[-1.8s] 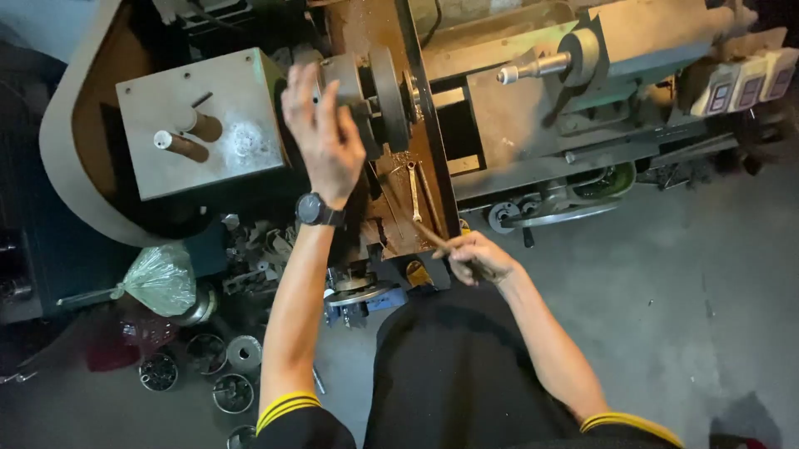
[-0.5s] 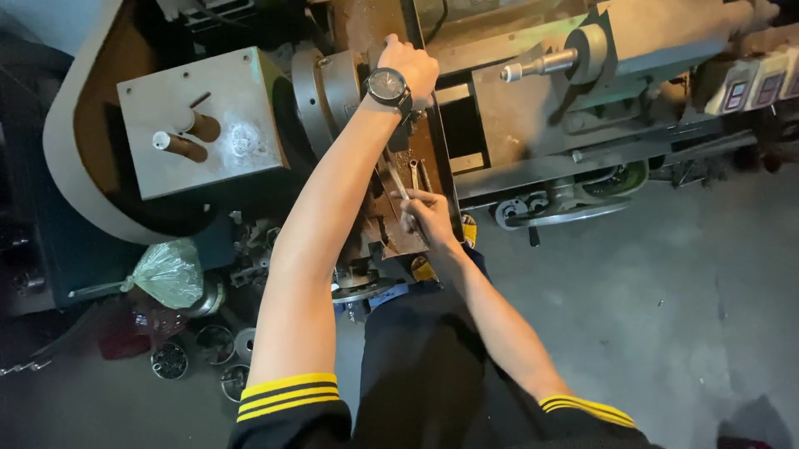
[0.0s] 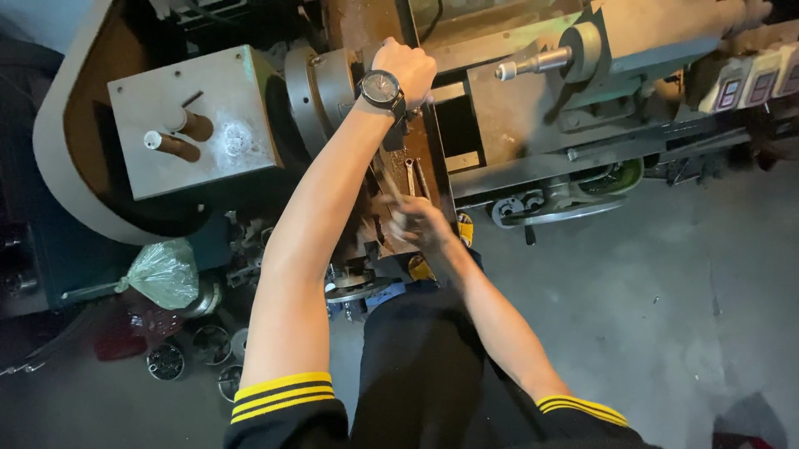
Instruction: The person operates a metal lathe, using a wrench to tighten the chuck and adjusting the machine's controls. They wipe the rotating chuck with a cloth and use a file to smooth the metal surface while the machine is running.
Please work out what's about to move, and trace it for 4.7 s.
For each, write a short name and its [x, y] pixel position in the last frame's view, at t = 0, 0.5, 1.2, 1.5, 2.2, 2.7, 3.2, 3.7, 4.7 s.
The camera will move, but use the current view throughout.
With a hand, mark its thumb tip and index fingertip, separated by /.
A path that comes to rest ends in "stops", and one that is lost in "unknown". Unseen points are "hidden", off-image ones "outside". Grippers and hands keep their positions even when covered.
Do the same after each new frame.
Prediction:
long spoon-shaped metal tool: [395, 190] [453, 199] [448, 189] stops
olive cloth rag: [250, 246] [250, 263] [250, 285] [531, 315] [552, 183] [461, 80] [464, 79] [464, 95] [454, 150]
smooth steel cylinder plug: hidden [309, 93] [216, 121] stops
round lathe chuck: [332, 95] [332, 95] [332, 95] [332, 95] [332, 95] [349, 85] [359, 76] [344, 103] [352, 88]
left hand: [436, 99]/[414, 82] [321, 102]/[298, 81] [274, 287]/[229, 261] [438, 328]/[458, 324] [455, 82]/[468, 69] [304, 39]/[282, 47] [346, 139]/[319, 130] [314, 33]/[285, 23] [334, 133]/[299, 123]
right hand: [401, 208]/[382, 204] [455, 221]/[456, 197] [293, 272]/[284, 260] [637, 313]/[645, 243] [617, 170]/[612, 184] [425, 101]/[412, 73] [435, 92]/[424, 68] [463, 75]/[449, 73] [445, 112]/[432, 106]

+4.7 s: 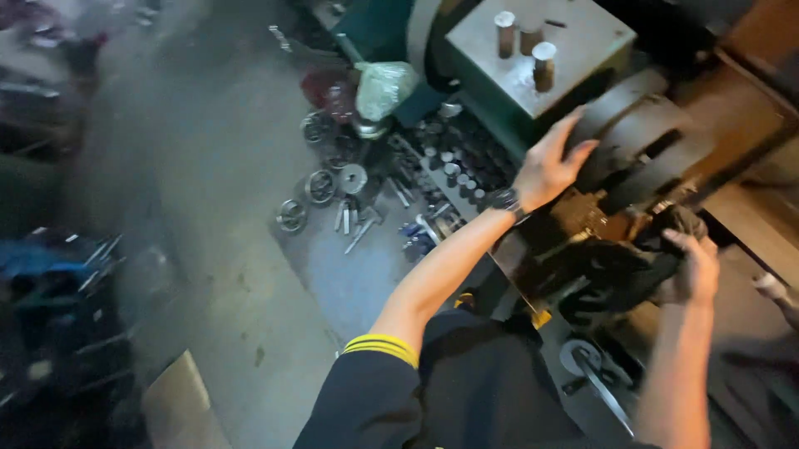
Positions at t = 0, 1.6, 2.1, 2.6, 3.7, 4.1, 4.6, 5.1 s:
olive cloth rag: [630, 264] [391, 259] [401, 257] [419, 254] [466, 178] [466, 178] [466, 178] hidden
smooth steel cylinder plug: [544, 54] [397, 231] [428, 276] [429, 275] [579, 360] [587, 316] [645, 305] [697, 231]
short hollow steel sleeve: [543, 72] [543, 72] [543, 72] [543, 72] [543, 72] [569, 229] [636, 294] [683, 219]
round lathe chuck: [643, 140] [621, 149] [621, 149] [621, 149] [621, 149] [621, 149] [621, 149] [630, 146]
left hand: [589, 146]/[581, 113] [374, 281]/[372, 286] [403, 284]/[410, 278] [414, 244]/[405, 258] [530, 96]/[523, 63] [575, 241]/[587, 220] [641, 303]/[667, 286] [684, 116]/[695, 93]
right hand: [667, 238]/[667, 223] [400, 221]/[402, 228] [421, 269]/[421, 279] [419, 276]/[423, 261] [576, 367]/[579, 351] [572, 320]/[594, 307] [637, 308]/[657, 296] [687, 229]/[708, 221]

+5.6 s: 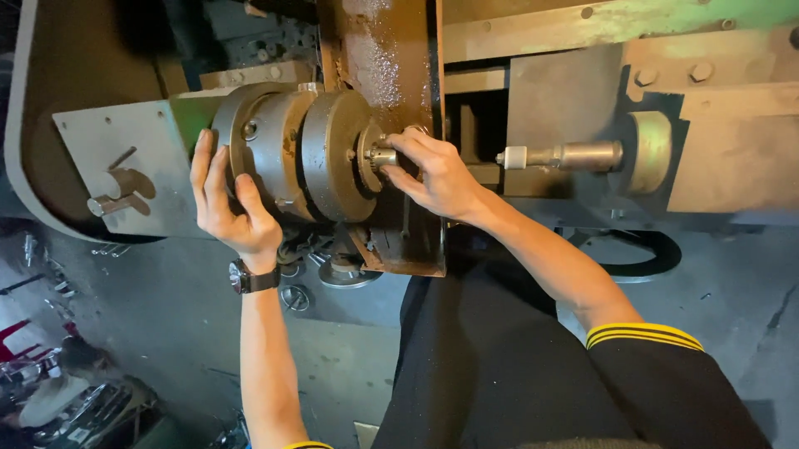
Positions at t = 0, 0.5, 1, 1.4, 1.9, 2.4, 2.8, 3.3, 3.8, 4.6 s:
long spoon-shaped metal tool: hidden hidden hidden hidden hidden hidden hidden hidden [437, 246] [394, 283]
round lathe chuck: [297, 156] [297, 153] [297, 153] [297, 156] [297, 155] [296, 151] [299, 149] [300, 155] [313, 163] [304, 167]
left hand: [237, 172]/[223, 144] [239, 169]/[223, 141] [244, 186]/[227, 152] [242, 182]/[225, 150] [245, 184]/[228, 151] [244, 183]/[227, 150] [244, 178]/[226, 146] [239, 191]/[223, 161] [239, 206]/[209, 204] [236, 217]/[202, 206]
right hand: [384, 164]/[384, 144] [380, 163]/[377, 142] [417, 86]/[382, 114] [378, 63]/[330, 89] [372, 63]/[328, 91] [366, 72]/[328, 90] [365, 75]/[332, 89] [373, 90]/[360, 91] [419, 278]/[444, 259] [399, 299]/[398, 308]

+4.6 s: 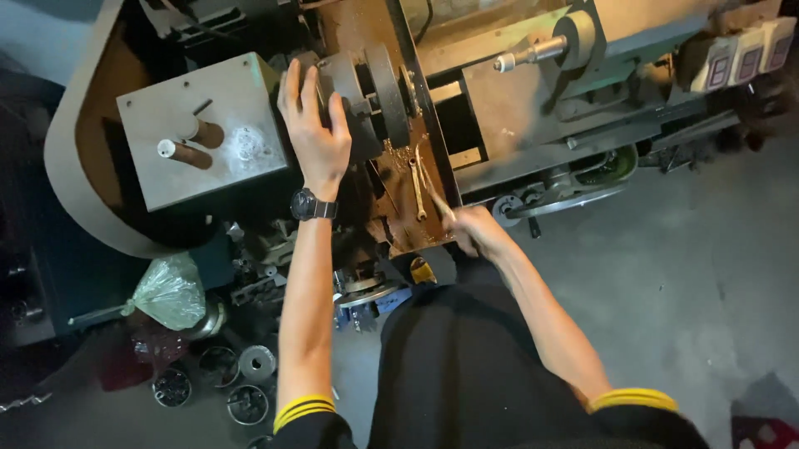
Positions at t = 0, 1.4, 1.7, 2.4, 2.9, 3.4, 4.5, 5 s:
long spoon-shaped metal tool: [439, 203] [405, 190] [403, 190] [394, 195] [446, 229] [455, 218] stops
smooth steel cylinder plug: hidden hidden hidden hidden hidden [427, 36] [271, 149] [271, 149]
sliding grinding spindle carriage: [655, 22] [655, 22] [655, 22] [655, 22] [655, 22] [655, 22] [655, 22] [628, 23]
left hand: [331, 94]/[316, 68] [420, 96]/[416, 85] [423, 97]/[415, 86] [439, 106]/[413, 88] [449, 91]/[419, 82] [449, 36]/[436, 30] outside unknown
right hand: [447, 224]/[448, 233] [415, 200]/[403, 201] [413, 201]/[399, 200] [399, 207]/[388, 203] [460, 241]/[444, 238] [469, 222]/[469, 192] [534, 259]/[533, 265] [554, 237]/[550, 247]

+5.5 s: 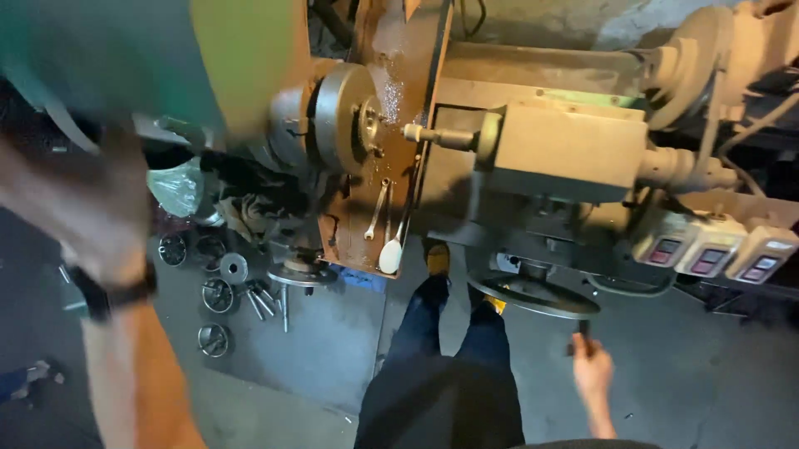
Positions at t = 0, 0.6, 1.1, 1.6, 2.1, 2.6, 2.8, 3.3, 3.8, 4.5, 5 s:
curved green chuck guard: [316, 11] [289, 144] [297, 152] stops
large handwheel with crank handle: [534, 296] [544, 295] [549, 296] [549, 296] [549, 296] [549, 296] [549, 296] [549, 295] [559, 312] [551, 302] [554, 305]
sliding grinding spindle carriage: [568, 150] [530, 132] [538, 140] [538, 140] [538, 140] [538, 140] [538, 140] [540, 141] [540, 149] [543, 154] [545, 156]
right hand: [572, 333]/[567, 339] [555, 311]/[567, 316] [672, 308]/[700, 307] [672, 246]/[741, 245] [727, 250]/[739, 248] [731, 275]/[724, 276] [637, 326]/[634, 333] [590, 335]/[596, 335] [496, 331]/[510, 325] [582, 346]/[585, 344] [565, 346]/[567, 346]

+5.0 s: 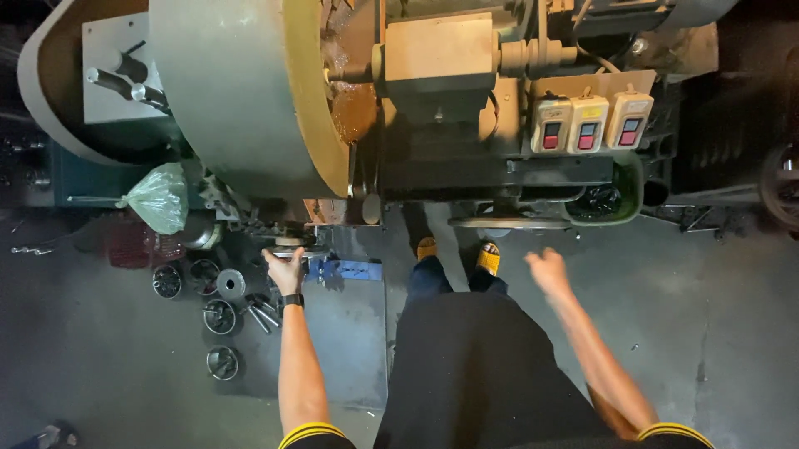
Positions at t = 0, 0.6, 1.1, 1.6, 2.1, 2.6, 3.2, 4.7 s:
large handwheel with crank handle: [511, 223] [513, 224] [510, 224] [513, 224] [509, 225] [509, 221] [508, 222] [538, 222]
sliding grinding spindle carriage: [439, 52] [433, 51] [443, 51] [434, 51] [434, 52] [436, 47] [411, 49] [426, 51]
left hand: [302, 247]/[264, 247] [303, 247]/[263, 248] [302, 247]/[263, 248] [303, 247]/[263, 248] [302, 249]/[263, 249] [297, 258]/[262, 257] [463, 256]/[455, 240] [544, 189]/[555, 154]
right hand: [528, 257]/[532, 260] [461, 254]/[470, 252] [552, 253]/[553, 257] [461, 251]/[464, 248] [513, 261]/[516, 261] [544, 252]/[553, 253] [438, 249]/[446, 255] [577, 190]/[595, 157]

